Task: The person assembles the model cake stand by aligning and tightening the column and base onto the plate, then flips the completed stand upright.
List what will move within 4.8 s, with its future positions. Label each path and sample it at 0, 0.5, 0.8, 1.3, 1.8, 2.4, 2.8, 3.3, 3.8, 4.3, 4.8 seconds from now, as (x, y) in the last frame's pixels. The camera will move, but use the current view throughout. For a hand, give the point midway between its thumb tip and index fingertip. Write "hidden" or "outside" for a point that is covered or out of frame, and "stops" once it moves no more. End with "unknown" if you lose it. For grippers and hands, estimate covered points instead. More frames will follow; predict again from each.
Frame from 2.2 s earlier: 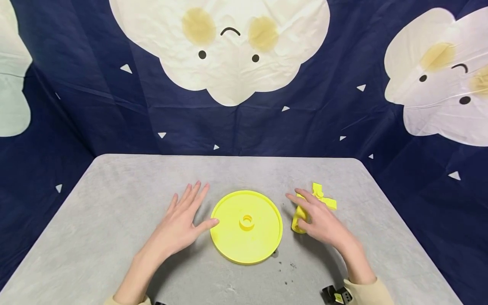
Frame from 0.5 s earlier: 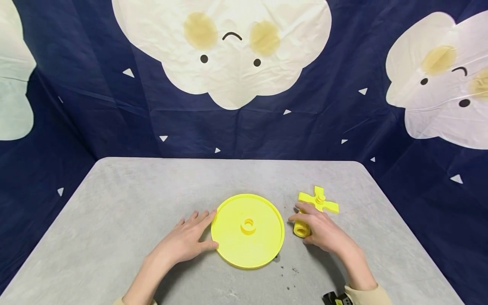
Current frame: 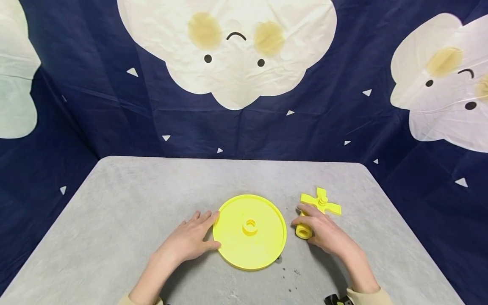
yellow cylindrical column: (303, 228) (301, 227) (298, 225) (292, 215) (276, 209) (257, 208) (256, 206) (255, 211) (255, 213) stops
right hand: (295, 234) (292, 232) (288, 229) (280, 218) (264, 208) (247, 204) stops

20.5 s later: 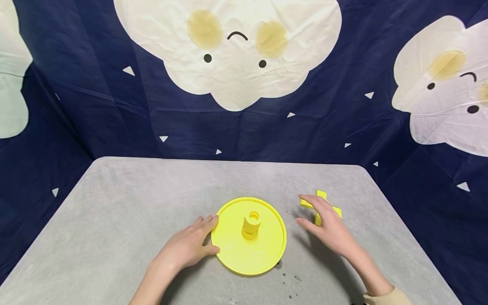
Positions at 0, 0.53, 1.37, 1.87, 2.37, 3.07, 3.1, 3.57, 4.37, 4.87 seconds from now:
right hand: (292, 209) (304, 208) (312, 213) (314, 212) (314, 211) (316, 213) (316, 213) (315, 215) (315, 201) (317, 190)

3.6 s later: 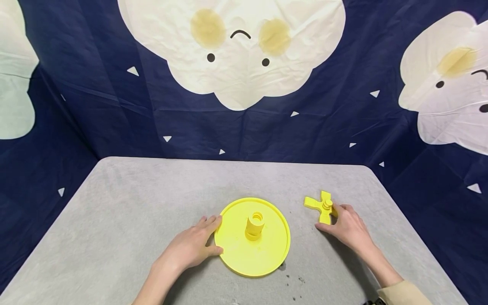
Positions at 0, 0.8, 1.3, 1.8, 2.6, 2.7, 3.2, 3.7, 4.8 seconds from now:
yellow cross-shaped base: (326, 206) (323, 199) (322, 196) (321, 190) (302, 190) (300, 192) (291, 197) (280, 204) (262, 215)
right hand: (319, 215) (319, 202) (320, 190) (320, 182) (301, 181) (298, 181) (284, 184) (266, 190) (241, 204)

